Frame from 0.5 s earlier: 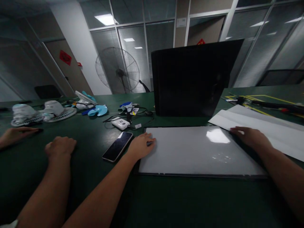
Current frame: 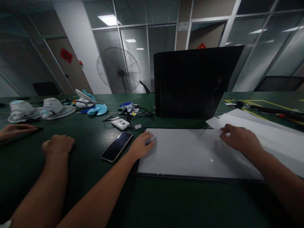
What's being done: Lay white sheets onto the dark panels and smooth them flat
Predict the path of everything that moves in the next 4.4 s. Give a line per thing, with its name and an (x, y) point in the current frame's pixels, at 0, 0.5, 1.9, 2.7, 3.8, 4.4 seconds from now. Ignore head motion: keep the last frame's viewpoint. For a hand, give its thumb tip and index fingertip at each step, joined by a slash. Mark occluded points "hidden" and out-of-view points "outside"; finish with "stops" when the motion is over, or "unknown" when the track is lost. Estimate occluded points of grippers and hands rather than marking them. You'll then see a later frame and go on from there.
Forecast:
glossy white sheet: (192, 153) (197, 157) (189, 152) (189, 152) hidden hidden
white sheet: (273, 136) (273, 136) (276, 139) hidden (187, 152) (188, 152)
white sheet: hidden hidden hidden (284, 146) (284, 146) (275, 145)
right hand: (222, 135)/(224, 133) (169, 189)/(162, 159) (236, 128)/(241, 130) unknown

